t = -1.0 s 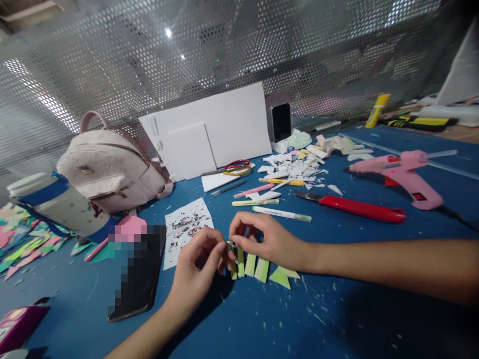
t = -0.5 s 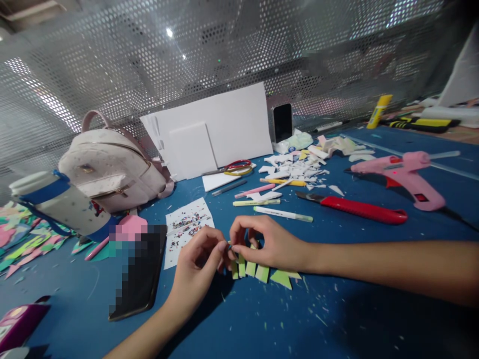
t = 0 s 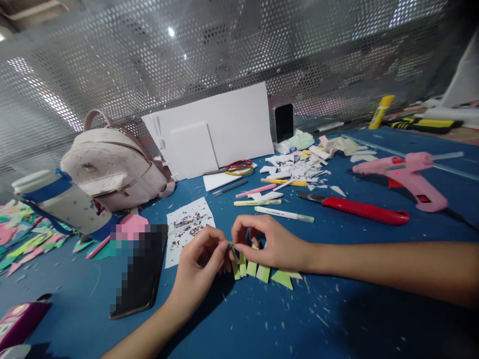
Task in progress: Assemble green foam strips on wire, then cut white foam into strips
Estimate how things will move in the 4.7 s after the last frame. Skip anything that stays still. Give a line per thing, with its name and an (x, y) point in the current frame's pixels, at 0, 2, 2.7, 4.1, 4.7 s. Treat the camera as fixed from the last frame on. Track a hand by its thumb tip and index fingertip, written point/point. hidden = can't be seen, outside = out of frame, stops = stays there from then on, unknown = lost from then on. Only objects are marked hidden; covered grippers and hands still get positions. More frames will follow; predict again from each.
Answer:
pink hot glue gun: (405, 175) hidden (303, 227) stops
left hand: (228, 241)/(227, 250) (230, 245)/(233, 256) stops

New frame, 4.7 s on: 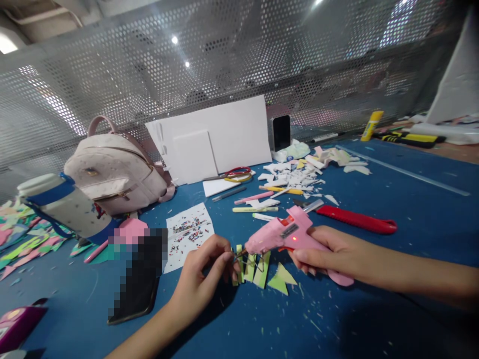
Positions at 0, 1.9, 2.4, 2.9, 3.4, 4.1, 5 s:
pink hot glue gun: (295, 235) hidden (407, 191) (420, 188) stops

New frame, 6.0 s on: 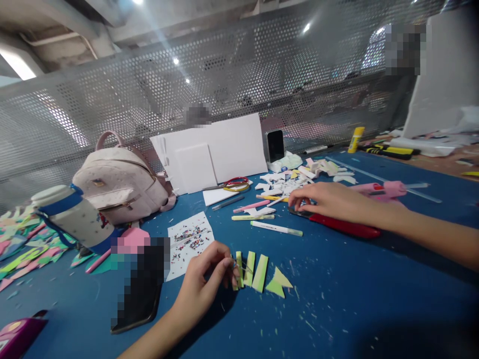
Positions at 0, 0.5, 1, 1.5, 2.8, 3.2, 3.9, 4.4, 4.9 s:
right hand: (301, 207)/(295, 209) (304, 218)/(295, 218) (330, 230)/(309, 221) (334, 252)/(305, 230) (239, 254)/(235, 253) (239, 257)/(239, 257) stops

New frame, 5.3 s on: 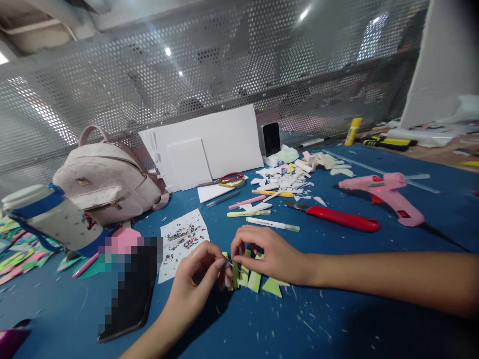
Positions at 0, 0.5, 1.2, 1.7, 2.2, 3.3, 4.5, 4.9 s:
right hand: (234, 259)/(235, 259) (233, 263)/(235, 262) (233, 264)/(235, 263) (233, 263)/(235, 262) (234, 262)/(235, 261) (240, 224)/(240, 235) unknown

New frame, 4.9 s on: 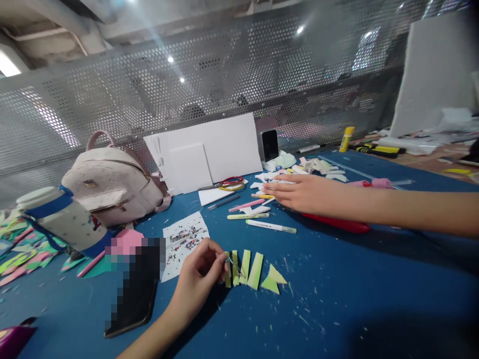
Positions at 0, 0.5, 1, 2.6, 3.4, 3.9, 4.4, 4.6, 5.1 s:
right hand: (290, 200)/(270, 205) (292, 210)/(280, 217) (302, 224)/(275, 224) unknown

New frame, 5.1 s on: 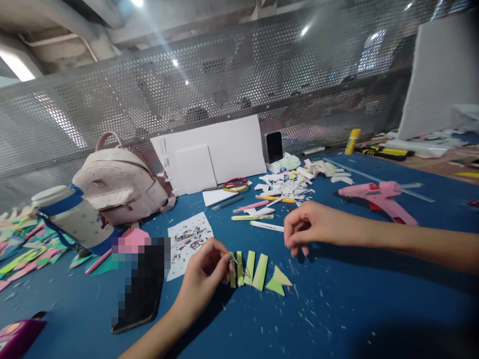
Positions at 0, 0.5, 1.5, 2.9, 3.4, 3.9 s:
right hand: (284, 246)/(292, 248) (286, 246)/(286, 250) (285, 249)/(287, 253) (277, 237)/(303, 248) (284, 253)/(299, 253) unknown

